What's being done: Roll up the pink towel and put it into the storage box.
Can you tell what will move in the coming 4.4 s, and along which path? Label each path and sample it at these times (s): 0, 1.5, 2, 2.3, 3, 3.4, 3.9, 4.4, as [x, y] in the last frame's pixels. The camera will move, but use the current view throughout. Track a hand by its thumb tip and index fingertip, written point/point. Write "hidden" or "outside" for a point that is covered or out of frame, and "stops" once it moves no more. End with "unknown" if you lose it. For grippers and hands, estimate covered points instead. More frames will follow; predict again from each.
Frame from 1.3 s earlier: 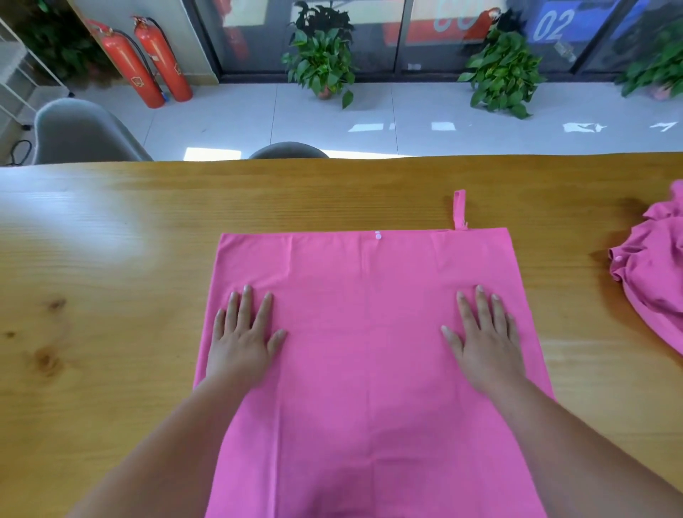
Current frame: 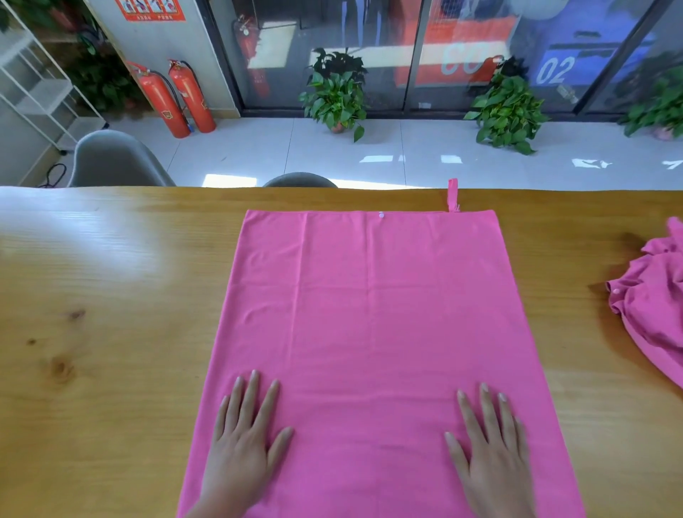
pink towel with hanging loop: [376, 374] [376, 346] [382, 350] stops
left hand: [286, 429]/[268, 386] [266, 475]/[260, 421] outside/[316, 484] outside/[278, 488] outside/[216, 484] [211, 473]/[220, 412] [220, 366]/[235, 325] [217, 340]/[231, 304]
right hand: [451, 437]/[467, 397] [471, 506]/[497, 459] outside/[475, 487] outside/[550, 511] outside/[470, 495] [324, 515]/[337, 465] [219, 496]/[255, 470] [190, 422]/[230, 380]

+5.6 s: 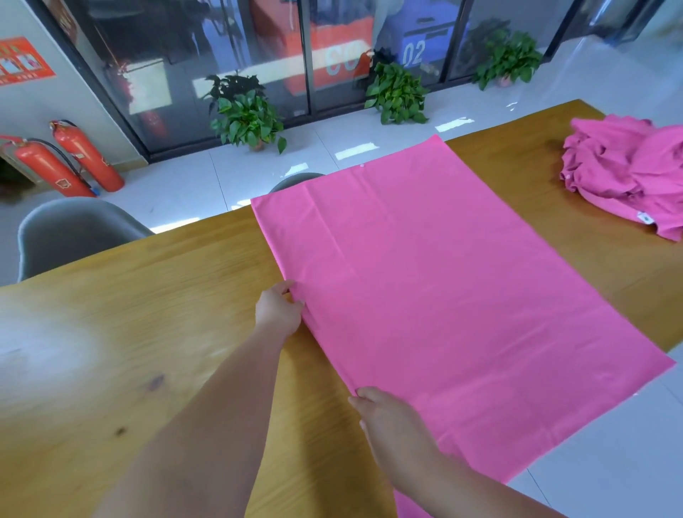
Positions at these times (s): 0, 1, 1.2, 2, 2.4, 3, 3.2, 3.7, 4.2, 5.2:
pink towel with hanging loop: [432, 299] [453, 299] [462, 288] [458, 278] [446, 285] [465, 289] [474, 288] [481, 292] [497, 294] [480, 292]
left hand: [299, 303]/[293, 283] [401, 230]/[367, 206] [441, 213]/[406, 188] [513, 242]/[477, 219] [533, 347]/[518, 335] [606, 366]/[596, 373] [578, 403]/[556, 389] [523, 476]/[512, 419] [543, 467]/[508, 440] [527, 468]/[513, 464]
right hand: [369, 420]/[349, 400] [457, 379]/[468, 318] [507, 347]/[509, 297] [599, 279]/[561, 288] [599, 325]/[584, 317] [636, 349]/[606, 341] [630, 367]/[614, 334] [653, 371]/[643, 369] [679, 376]/[671, 373] [653, 391]/[641, 377]

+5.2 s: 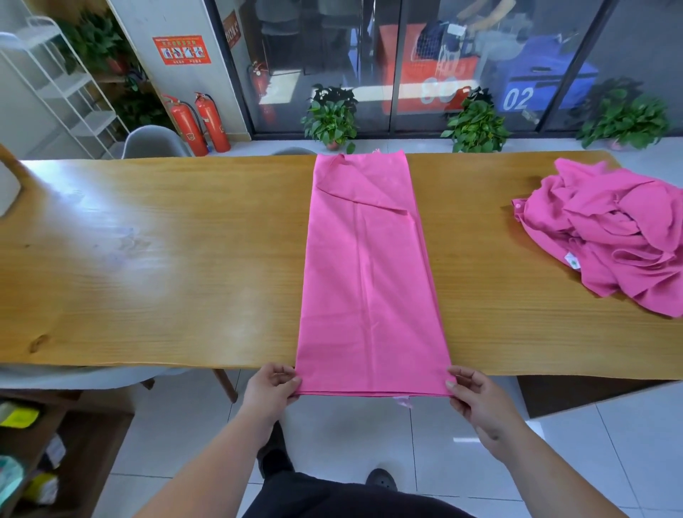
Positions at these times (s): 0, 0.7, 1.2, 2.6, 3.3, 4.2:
pink towel with hanging loop: [367, 265] [370, 271] [369, 270] [372, 314] [366, 303] [368, 287]
left hand: [298, 383]/[292, 377] [306, 390]/[312, 371] [298, 395]/[306, 373] [338, 347]/[331, 311] [328, 299]/[324, 274] [329, 265]/[328, 246]
right hand: [447, 386]/[446, 373] [456, 394]/[440, 362] [456, 398]/[440, 367] [397, 348]/[400, 321] [363, 288]/[369, 272] [425, 230]/[419, 225]

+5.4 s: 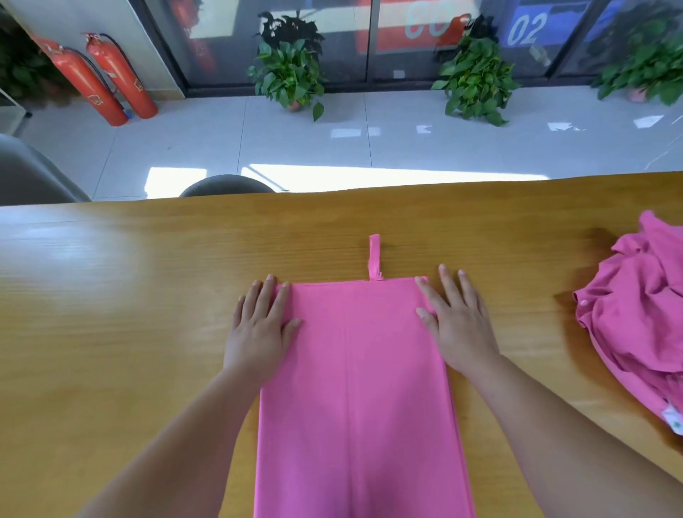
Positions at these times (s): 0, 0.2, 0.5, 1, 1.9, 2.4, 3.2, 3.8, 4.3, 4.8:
pink towel with hanging loop: [360, 454] [360, 454] [361, 453] [364, 457] [364, 447] [361, 447] [362, 473] [366, 424] [368, 366] [368, 368]
left hand: [297, 315]/[280, 284] [282, 300]/[267, 279] [281, 297]/[272, 289] [243, 277]/[238, 289] [264, 273]/[265, 281] [337, 371]/[320, 327] [328, 513]/[309, 444] [342, 493]/[326, 433] [320, 412]/[302, 362] [320, 516]/[303, 449]
right hand: [422, 308]/[425, 278] [425, 294]/[438, 275] [415, 296]/[422, 302] [454, 270]/[452, 268] [428, 270]/[432, 271] [365, 371]/[379, 327] [388, 508]/[395, 446] [370, 493]/[378, 435] [400, 423]/[404, 375] [408, 512]/[414, 452]

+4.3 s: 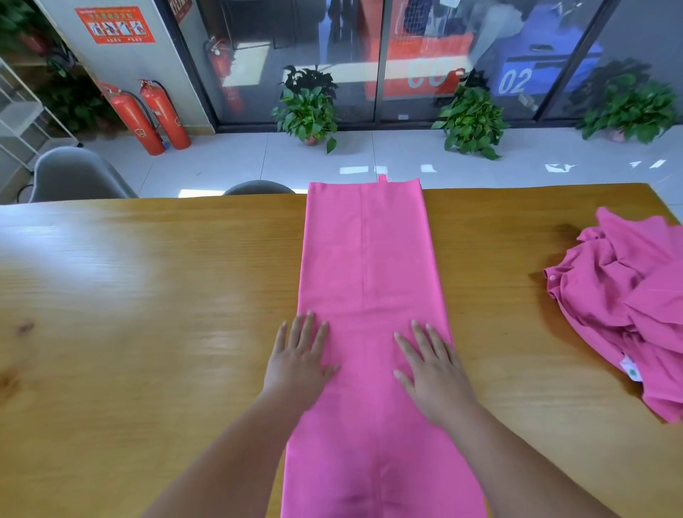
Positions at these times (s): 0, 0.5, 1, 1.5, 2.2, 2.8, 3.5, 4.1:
pink towel with hanging loop: [374, 333] [373, 331] [377, 340] [377, 353] [379, 361] [379, 361] [368, 352] [355, 355]
left hand: [333, 357]/[319, 318] [332, 440]/[318, 388] [332, 493]/[328, 434] outside/[317, 466] [291, 487]/[297, 446] [258, 377]/[269, 350] [311, 306]/[312, 285] [286, 311]/[295, 288]
right hand: [399, 368]/[403, 332] [406, 436]/[411, 391] [400, 490]/[408, 436] [425, 512]/[421, 456] [436, 514]/[438, 459] [282, 440]/[305, 389] [309, 444]/[306, 399] [297, 452]/[297, 403]

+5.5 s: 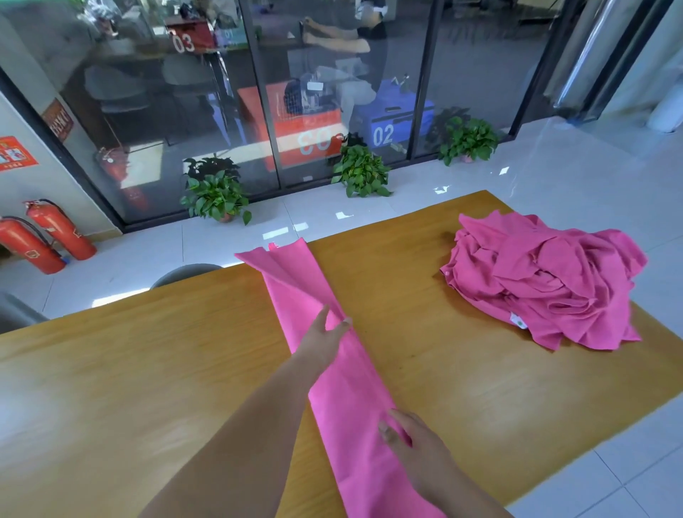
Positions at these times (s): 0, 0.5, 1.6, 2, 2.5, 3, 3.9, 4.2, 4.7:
pink towel with hanging loop: [341, 379] [341, 386] [361, 415] [361, 417] [362, 414] [363, 418] [385, 449] [385, 461] [385, 459]
left hand: [350, 318]/[328, 304] [366, 502]/[364, 456] outside outside outside outside outside outside outside
right hand: [384, 419]/[388, 406] [405, 486]/[401, 441] outside outside outside outside outside outside outside/[428, 509]

